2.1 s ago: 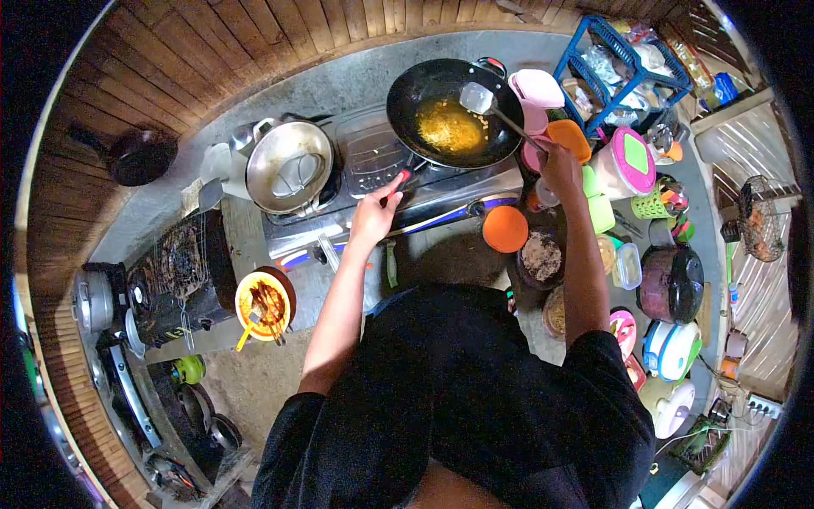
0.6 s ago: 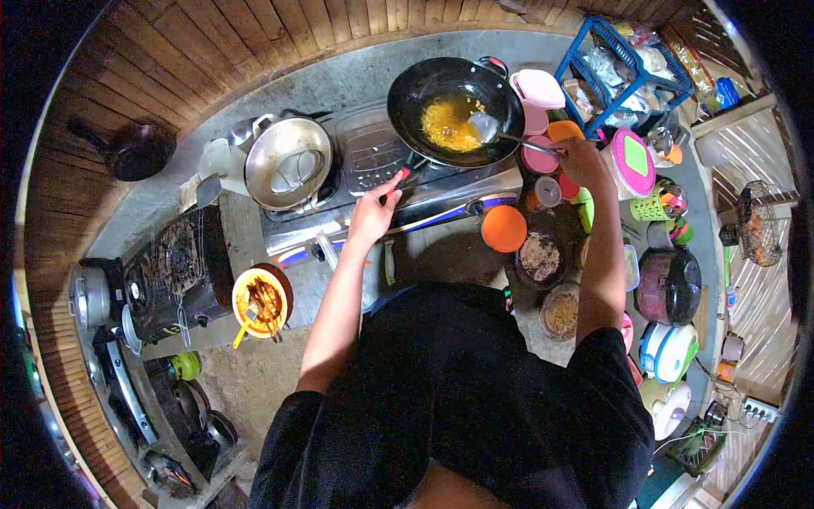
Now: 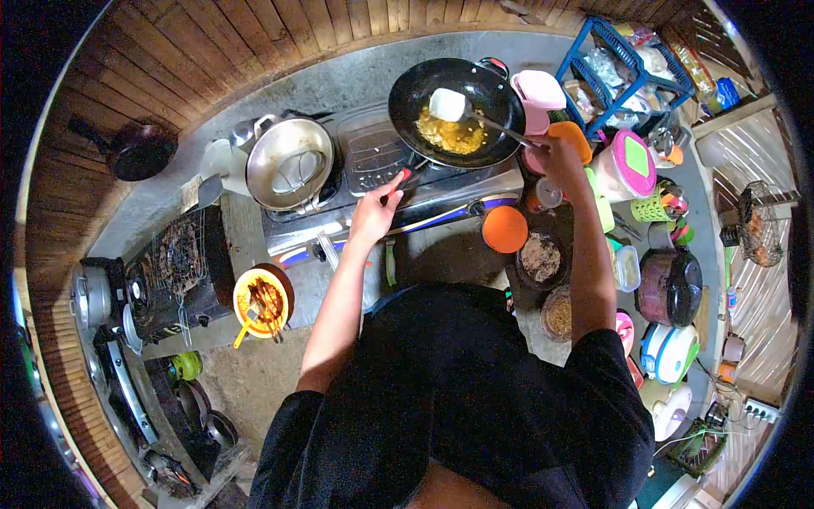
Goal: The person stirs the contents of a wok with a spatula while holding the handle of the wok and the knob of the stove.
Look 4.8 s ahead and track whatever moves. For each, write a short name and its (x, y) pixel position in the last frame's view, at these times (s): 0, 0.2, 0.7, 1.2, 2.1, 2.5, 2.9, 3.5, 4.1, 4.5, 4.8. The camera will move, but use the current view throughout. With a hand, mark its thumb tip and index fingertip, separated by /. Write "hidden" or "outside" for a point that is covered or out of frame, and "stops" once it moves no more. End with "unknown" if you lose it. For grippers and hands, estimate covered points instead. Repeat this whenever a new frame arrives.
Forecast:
metal spatula with dark handle: (481, 120) (504, 109) (479, 136) (484, 119) (475, 144) (505, 106) (479, 124) (503, 117) (497, 143) (499, 111) (506, 120)
right hand: (532, 145)/(527, 137) (538, 136)/(541, 134) (516, 150)/(513, 145) (535, 150)/(529, 139) (530, 162)/(524, 156) (545, 134)/(540, 126) (517, 142)/(517, 137) (548, 146)/(547, 137) (538, 158)/(539, 153) (544, 144)/(542, 137) (544, 150)/(543, 142)

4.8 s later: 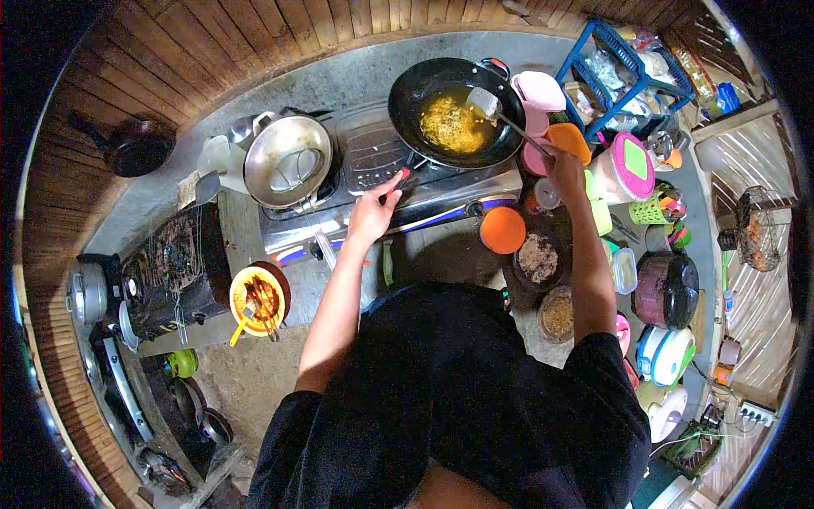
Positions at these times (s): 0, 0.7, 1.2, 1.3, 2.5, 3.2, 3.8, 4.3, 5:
metal spatula with dark handle: (506, 121) (477, 125) (495, 111) (487, 117) (515, 132) (512, 108) (498, 139) (477, 128) (479, 130)
right hand: (544, 152)/(542, 144) (528, 150)/(525, 145) (530, 132)/(527, 128) (525, 136)/(522, 132) (564, 150)/(560, 143) (552, 142)/(550, 133) (542, 162)/(540, 154) (527, 151)/(519, 143) (519, 148)/(519, 143)

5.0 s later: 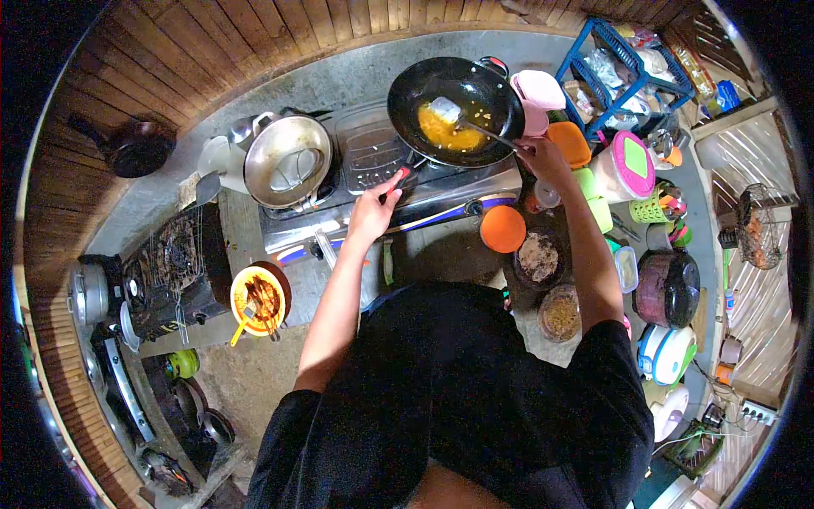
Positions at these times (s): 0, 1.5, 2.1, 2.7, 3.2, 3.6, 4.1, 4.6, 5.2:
metal spatula with dark handle: (478, 129) (505, 112) (489, 133) (488, 119) (489, 116) (476, 140) (499, 119) (509, 140) (500, 116)
right hand: (518, 147)/(518, 142) (548, 143)/(547, 133) (533, 159)/(533, 153) (534, 147)/(530, 138) (526, 136)/(524, 133) (522, 155)/(519, 154) (551, 146)/(545, 137) (554, 153)/(552, 145) (548, 146)/(542, 136)

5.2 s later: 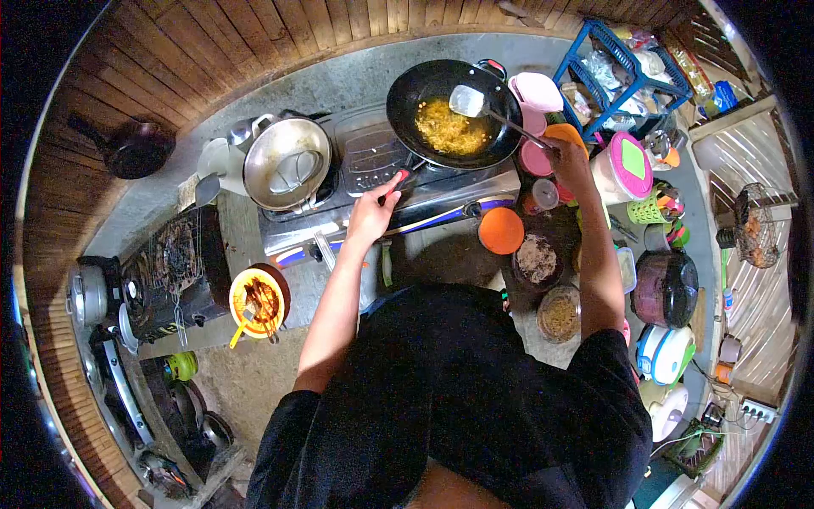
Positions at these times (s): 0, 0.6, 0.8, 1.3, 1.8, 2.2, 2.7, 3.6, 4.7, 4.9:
metal spatula with dark handle: (499, 118) (481, 148) (473, 143) (513, 108) (480, 124) (471, 134) (518, 121) (505, 110) (505, 117) (510, 118)
right hand: (546, 147)/(540, 138) (526, 165)/(524, 156) (524, 162)/(518, 155) (546, 135)/(549, 134) (516, 140)/(513, 138) (520, 153)/(516, 148) (559, 140)/(558, 136) (545, 139)/(543, 136) (530, 158)/(530, 152) (530, 154)/(530, 150)

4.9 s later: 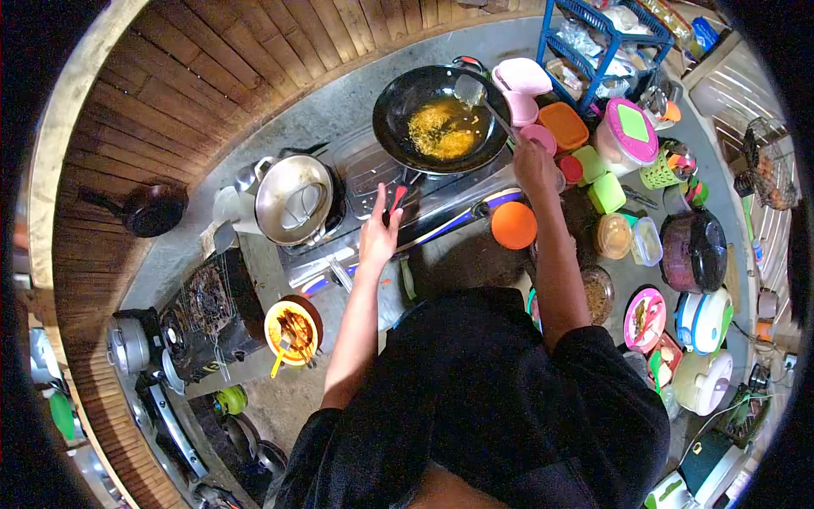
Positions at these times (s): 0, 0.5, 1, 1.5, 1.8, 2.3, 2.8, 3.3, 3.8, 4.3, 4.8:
metal spatula with dark handle: (491, 112) (454, 139) (485, 122) (495, 149) (463, 152) (494, 113) (467, 149) (496, 116) (474, 133) (471, 137) (508, 132)
left hand: (400, 205)/(387, 184) (398, 204)/(387, 187) (399, 207)/(389, 192) (400, 206)/(389, 192) (398, 205)/(387, 189) (399, 206)/(390, 190) (399, 206)/(391, 193) (397, 201)/(383, 202) stops
right hand: (519, 143)/(519, 139) (487, 154)/(484, 146) (523, 150)/(520, 143) (534, 160)/(533, 158) (504, 163)/(501, 160) (525, 143)/(527, 140) (509, 163)/(506, 161) (530, 145)/(528, 141) (512, 153)/(511, 152) (518, 157)/(513, 152) (543, 149)/(538, 144)

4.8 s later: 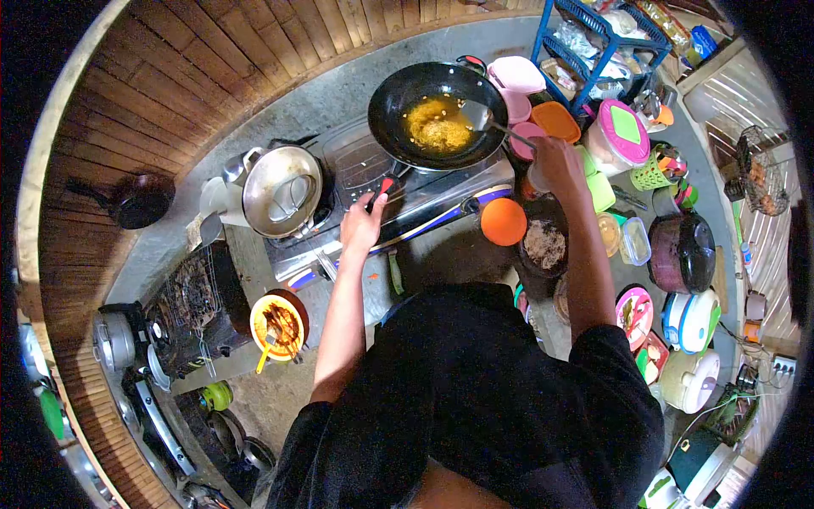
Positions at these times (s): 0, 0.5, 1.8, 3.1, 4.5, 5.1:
metal spatula with dark handle: (502, 129) (472, 131) (453, 107) (446, 116) (449, 111) (488, 102)
right hand: (537, 147)/(533, 141) (519, 137)/(520, 141) (501, 94)/(501, 93) (487, 115)/(485, 111) (484, 117)/(487, 111) (528, 93)/(527, 92)

